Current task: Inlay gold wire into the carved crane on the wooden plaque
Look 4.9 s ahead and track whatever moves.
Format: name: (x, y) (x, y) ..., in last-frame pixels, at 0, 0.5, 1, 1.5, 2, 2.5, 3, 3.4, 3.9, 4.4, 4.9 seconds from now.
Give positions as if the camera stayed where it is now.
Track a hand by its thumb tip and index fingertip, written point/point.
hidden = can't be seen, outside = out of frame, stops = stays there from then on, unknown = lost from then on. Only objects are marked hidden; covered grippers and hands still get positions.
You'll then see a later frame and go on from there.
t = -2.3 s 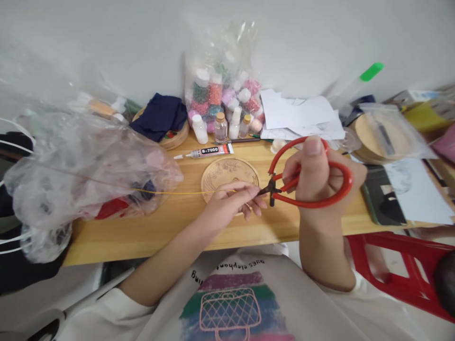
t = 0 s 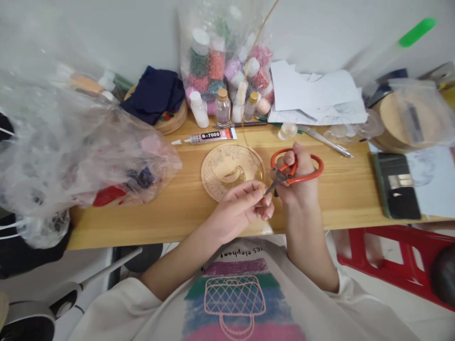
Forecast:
red-handled scissors: (290, 171) (286, 158) (282, 153) (284, 154) (289, 155) (302, 154) (308, 178) (305, 169) (314, 172) stops
B-7000 glue tube: (212, 135) (212, 135) (212, 135) (212, 135) (212, 135) (212, 135) (212, 135) (212, 135) (212, 135) (201, 136) (260, 129)
thin gold wire: (244, 114) (250, 158) (245, 157) (245, 160) (249, 159) hidden hidden hidden hidden hidden hidden
small white glue cap: (176, 142) (176, 142) (176, 142) (176, 142) (176, 142) (176, 142) (176, 142) (176, 142) (176, 142) (175, 140) (218, 124)
left hand: (270, 191)/(262, 198) (262, 172)/(254, 178) (256, 170)/(251, 173) (255, 174)/(252, 174) (256, 172)/(253, 174) (259, 170)/(254, 175) (249, 181)/(241, 194) (236, 195)/(227, 207) (202, 183)/(197, 196) (182, 146)/(184, 159) (188, 139)/(191, 147)
right hand: (300, 126)/(290, 164) (298, 111)/(287, 149) (302, 105)/(279, 146) (299, 116)/(285, 145) (302, 120)/(294, 144) (319, 115)/(307, 144) (305, 166)/(310, 177) (301, 164)/(305, 165) (274, 160)/(278, 165) (215, 132)/(215, 136) (265, 140)/(272, 137)

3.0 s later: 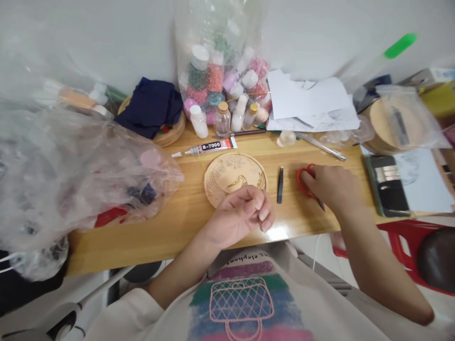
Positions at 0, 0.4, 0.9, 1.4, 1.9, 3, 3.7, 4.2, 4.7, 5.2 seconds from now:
B-7000 glue tube: (212, 146) (212, 146) (212, 146) (202, 147) (262, 140) (256, 172) (303, 200) (292, 203) stops
small white glue cap: (176, 154) (176, 154) (176, 154) (175, 152) (220, 138) (206, 157) hidden hidden hidden hidden
left hand: (264, 204)/(253, 212) (248, 215)/(238, 224) (213, 204)/(207, 214) (193, 170)/(190, 177) (195, 159)/(197, 163) (197, 165)/(197, 171) (211, 172)/(205, 172) (215, 171)/(213, 173) stops
right hand: (305, 172)/(310, 182) (302, 170)/(305, 171) (276, 168)/(279, 172) (216, 143)/(216, 145) (267, 150)/(275, 148) (268, 172)/(269, 165) (311, 186)/(301, 195) (285, 187)/(284, 198) (282, 188)/(281, 199) (281, 188)/(280, 198)

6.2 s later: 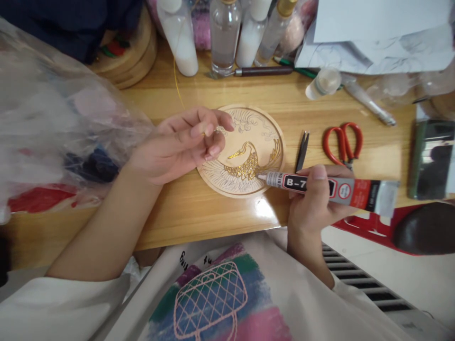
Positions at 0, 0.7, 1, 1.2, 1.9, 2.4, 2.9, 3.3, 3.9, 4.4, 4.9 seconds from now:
B-7000 glue tube: (327, 188) (336, 188) hidden hidden hidden hidden hidden hidden hidden (417, 158) outside
small white glue cap: hidden hidden hidden hidden hidden hidden hidden hidden hidden (417, 108) outside
right hand: (317, 167)/(305, 178) (325, 165)/(314, 178) (409, 143)/(346, 153) unknown

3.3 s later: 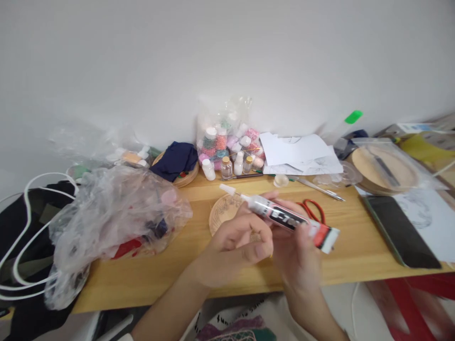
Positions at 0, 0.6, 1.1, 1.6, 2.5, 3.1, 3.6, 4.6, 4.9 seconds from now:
B-7000 glue tube: (290, 220) (272, 213) (343, 223) (346, 225) stops
black tweezers: (278, 219) (278, 219) (278, 219) (279, 225) (296, 288) (293, 297) (305, 308) (302, 304) (298, 290)
small white glue cap: (227, 189) (247, 185) (318, 196) (310, 199) stops
left hand: (269, 243)/(265, 251) (267, 221)/(265, 229) (251, 218)/(250, 223) (244, 220)/(243, 226) (243, 235)/(246, 243) (250, 244)/(251, 254) (254, 251)/(260, 262) (258, 253)/(264, 259) (236, 225)/(241, 221)
right hand: (296, 223)/(277, 205) (275, 220)/(273, 207) (335, 224)/(338, 215) (281, 218)/(282, 214) (275, 277)/(262, 250) (283, 284)/(275, 268) (280, 289)/(275, 282) (275, 277)/(274, 282) (272, 266)/(267, 260)

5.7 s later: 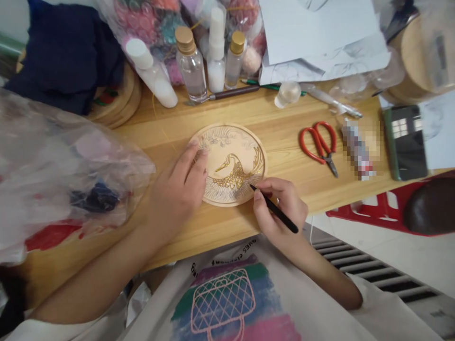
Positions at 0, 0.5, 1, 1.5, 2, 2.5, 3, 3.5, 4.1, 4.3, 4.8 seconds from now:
black tweezers: (275, 209) (269, 206) (266, 206) (275, 203) (275, 200) (274, 199) (276, 198) (276, 194) (277, 192) stops
thin gold wire: (157, 118) (163, 127) (164, 128) (163, 127) (161, 124) stops
left hand: (204, 174)/(211, 154) (226, 193)/(229, 178) (238, 207)/(239, 188) (236, 207)/(239, 190) (235, 207)/(241, 191) (235, 206)/(240, 191) (235, 206)/(240, 189) (229, 193)/(233, 168) (227, 192)/(231, 171) (227, 192)/(231, 171) (230, 199)/(239, 181)
right hand: (256, 195)/(259, 186) (250, 192)/(251, 183) (250, 190)/(248, 182) (252, 191)/(257, 180) (256, 196)/(256, 190) (254, 197)/(253, 189) (255, 195)/(253, 188) (255, 193)/(252, 187) stops

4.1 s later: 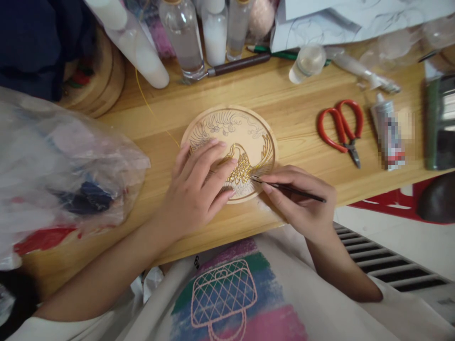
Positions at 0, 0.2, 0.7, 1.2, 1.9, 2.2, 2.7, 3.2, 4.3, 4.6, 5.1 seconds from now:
black tweezers: (290, 189) (291, 188) (292, 187) (310, 180) (312, 180) (312, 181) (312, 181) (312, 183) (312, 185) (313, 184) (316, 181)
left hand: (231, 188)/(236, 164) (231, 187)/(235, 164) (235, 195)/(244, 175) (243, 207)/(251, 177) (243, 205)/(249, 177) (243, 207)/(249, 179) (244, 207)/(250, 179) (243, 205)/(249, 179) (242, 202)/(241, 168) (228, 184)/(232, 157) (198, 159)/(196, 164)
right hand: (263, 188)/(259, 181) (264, 187)/(260, 180) (265, 186)/(262, 179) (279, 177)/(282, 171) (281, 179)/(285, 173) (282, 179)/(285, 174) (280, 180)/(286, 173) (280, 181)/(287, 175) (280, 182)/(286, 176) (280, 182)/(287, 176) (288, 178)/(289, 170)

